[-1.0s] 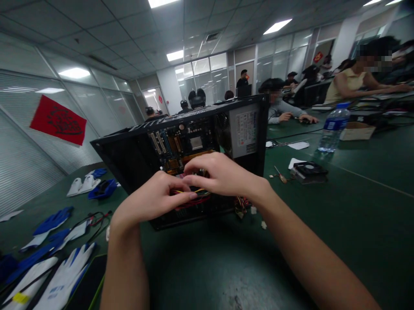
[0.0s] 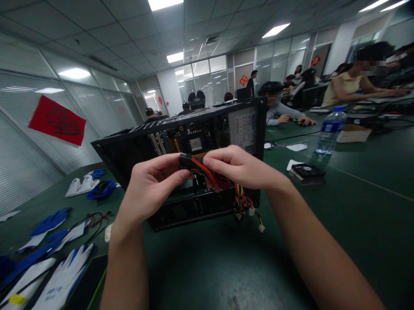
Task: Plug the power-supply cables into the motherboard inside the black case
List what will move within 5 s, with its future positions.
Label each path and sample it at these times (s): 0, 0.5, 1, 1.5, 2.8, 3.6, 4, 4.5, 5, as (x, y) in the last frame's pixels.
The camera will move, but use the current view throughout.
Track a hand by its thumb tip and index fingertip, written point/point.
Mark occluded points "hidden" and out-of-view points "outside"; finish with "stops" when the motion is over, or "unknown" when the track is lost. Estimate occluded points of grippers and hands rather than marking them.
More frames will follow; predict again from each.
multicolored power cable bundle with black connector: (195, 166) (211, 170) (207, 160) (219, 149) (204, 158) (201, 160) (197, 157) (200, 159) (205, 177)
left hand: (193, 174)/(192, 159) (209, 178)/(209, 169) (204, 167)/(200, 158) (204, 170)/(206, 160) (204, 163)/(200, 146) (203, 165)/(194, 144) (200, 165)/(190, 142) (200, 162)/(200, 151) (200, 166)/(204, 172)
right hand: (202, 166)/(206, 181) (200, 172)/(206, 191) (201, 167)/(211, 175) (211, 144)/(220, 157) (205, 151)/(201, 151) (202, 151)/(196, 148) (200, 150)/(197, 148) (201, 149)/(198, 148) (197, 158)/(199, 162)

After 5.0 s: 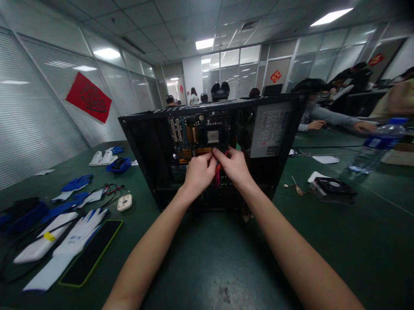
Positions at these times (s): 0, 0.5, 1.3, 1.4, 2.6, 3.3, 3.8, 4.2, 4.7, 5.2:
left hand: (214, 157)/(217, 165) (212, 167)/(213, 172) (208, 169)/(207, 170) (207, 169)/(207, 170) (208, 167)/(207, 167) stops
right hand: (213, 149)/(214, 154) (214, 160)/(217, 166) (215, 164)/(214, 170) (215, 165)/(214, 171) (215, 164)/(214, 169) (215, 163)/(213, 167) (213, 163)/(212, 168) (215, 163)/(214, 169) (217, 162)/(216, 166) (213, 162)/(212, 166)

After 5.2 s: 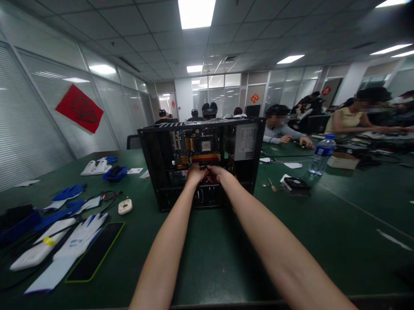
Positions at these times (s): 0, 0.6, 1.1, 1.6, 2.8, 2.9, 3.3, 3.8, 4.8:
right hand: (207, 167)/(206, 170) (204, 166)/(203, 170) (202, 165)/(203, 168) (203, 165)/(203, 168) (213, 170)/(212, 172) (213, 170)/(212, 172) (212, 170)/(212, 174) (207, 177)/(205, 180) (206, 178)/(205, 180)

